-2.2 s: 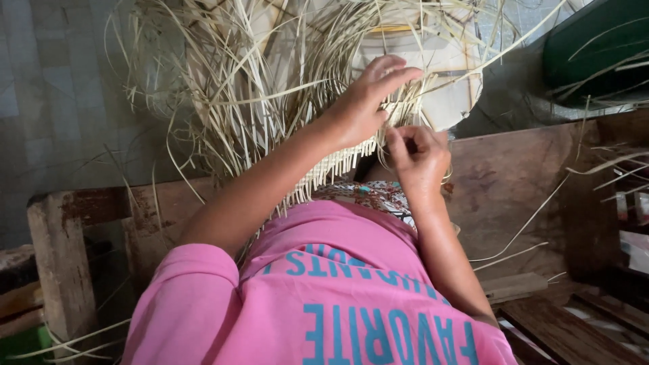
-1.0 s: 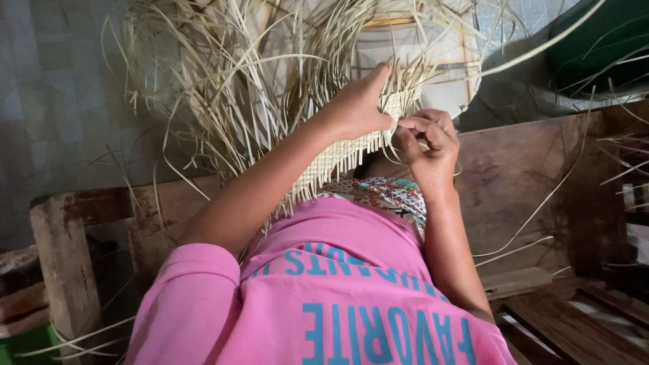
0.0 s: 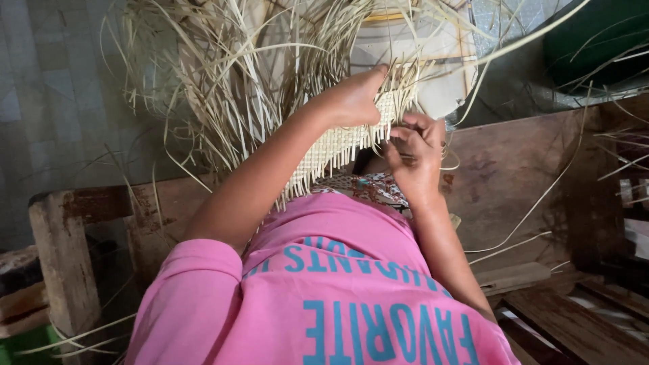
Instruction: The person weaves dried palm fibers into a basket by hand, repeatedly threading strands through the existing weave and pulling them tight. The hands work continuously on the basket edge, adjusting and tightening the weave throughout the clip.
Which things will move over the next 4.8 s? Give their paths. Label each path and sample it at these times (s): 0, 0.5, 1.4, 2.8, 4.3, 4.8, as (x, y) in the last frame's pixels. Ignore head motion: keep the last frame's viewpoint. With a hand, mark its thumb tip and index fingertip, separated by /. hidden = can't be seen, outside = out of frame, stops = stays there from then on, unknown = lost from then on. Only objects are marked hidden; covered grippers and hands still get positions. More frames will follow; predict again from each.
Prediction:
woven palm fiber basket piece: (335, 147) (337, 147) (345, 143) (346, 142) (347, 148) (351, 143)
left hand: (367, 121)/(386, 66) (381, 130)/(389, 84) (394, 122)/(376, 113) (395, 103)/(375, 110) (397, 116)/(374, 113) (396, 107)/(377, 108)
right hand: (389, 142)/(395, 134) (377, 142)/(381, 141) (383, 160)/(382, 167) (383, 158)/(382, 150) (381, 153)/(380, 154) (437, 138)/(436, 141)

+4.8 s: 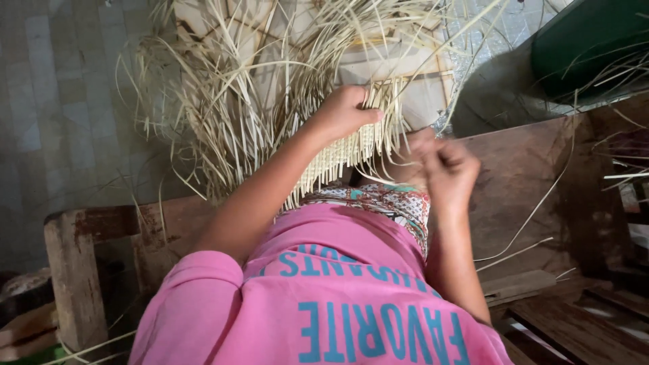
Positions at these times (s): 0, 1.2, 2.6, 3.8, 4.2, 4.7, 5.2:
woven palm fiber basket piece: (340, 153) (310, 155) (334, 153) (337, 161) (336, 159) (336, 159) (331, 156)
long dried palm strand: hidden hidden (371, 40) (392, 51) (396, 49) (425, 55) (408, 54)
left hand: (379, 118)/(362, 120) outside (379, 96)/(391, 97) (392, 110)/(392, 106) (390, 104)/(389, 111) (402, 103)/(402, 114) (394, 90)/(390, 98)
right hand: (418, 144)/(417, 147) (382, 106)/(385, 112) (396, 121)/(397, 117) (405, 117)/(403, 124) (388, 122)/(389, 129) (390, 125)/(394, 135) (387, 127)/(392, 132)

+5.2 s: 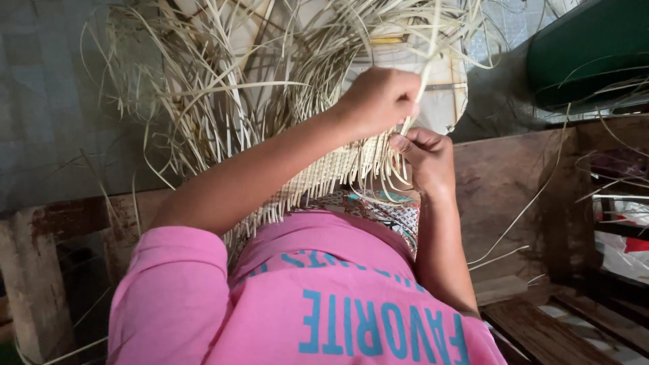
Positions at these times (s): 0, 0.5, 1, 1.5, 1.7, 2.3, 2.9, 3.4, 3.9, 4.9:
woven palm fiber basket piece: (333, 166) (330, 172) (332, 173) (334, 176) (333, 177) (333, 178) (325, 173) (325, 168) (317, 175) (314, 171)
long dried palm strand: (428, 66) (427, 76) (431, 77) (432, 95) (438, 96) (437, 93) (415, 65) (454, 81) (409, 101) (375, 102)
left hand: (409, 103)/(403, 112) (406, 119)/(405, 116) (398, 123)/(393, 133) (405, 130)/(401, 131) (406, 120)/(402, 129) (409, 113)/(402, 127) (412, 129)/(395, 137) (439, 94)/(449, 91) (402, 101)/(391, 95) (329, 65)/(332, 85)
right hand: (396, 141)/(400, 147) (401, 135)/(404, 143) (389, 137)/(398, 131) (402, 138)/(405, 139) (403, 137)/(411, 139) (405, 139)/(408, 144) (412, 138)/(414, 139) (407, 134)/(408, 143) (407, 132)/(406, 138) (410, 130)/(416, 147)

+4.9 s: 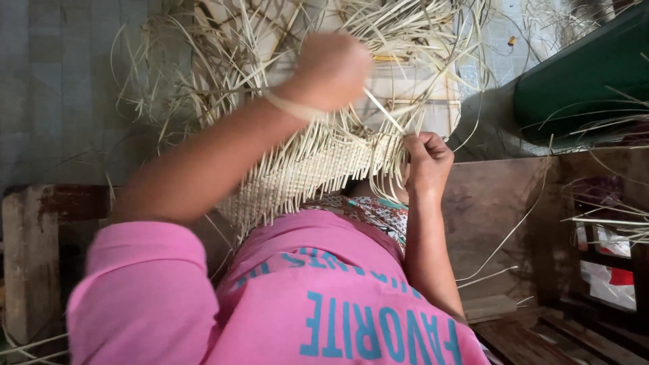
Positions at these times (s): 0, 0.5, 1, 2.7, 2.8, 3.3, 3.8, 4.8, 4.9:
long dried palm strand: (380, 108) (285, 61) (286, 85) (327, 85) (327, 90) hidden hidden hidden hidden
right hand: (409, 137)/(415, 152) (412, 138)/(417, 150) (413, 137)/(418, 152) (418, 135)/(417, 136) (418, 133)/(421, 141) (404, 132)/(408, 136) (410, 128)/(416, 119) (404, 128)/(405, 128) (404, 130)/(404, 127)

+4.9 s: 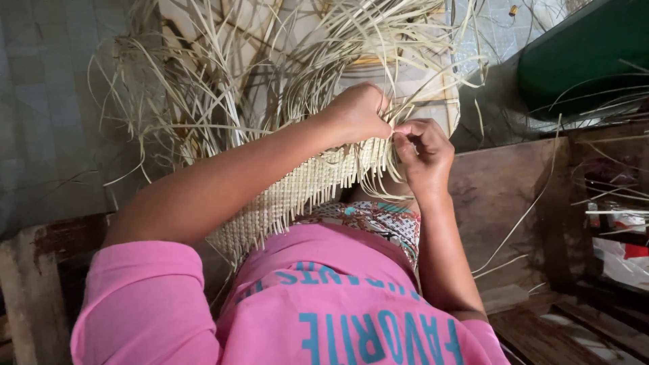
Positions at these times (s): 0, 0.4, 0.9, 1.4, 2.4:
right hand: (400, 133)/(400, 130) (400, 134)/(404, 131) (398, 139)/(400, 137) (399, 136)/(397, 134) (380, 159)/(379, 165)

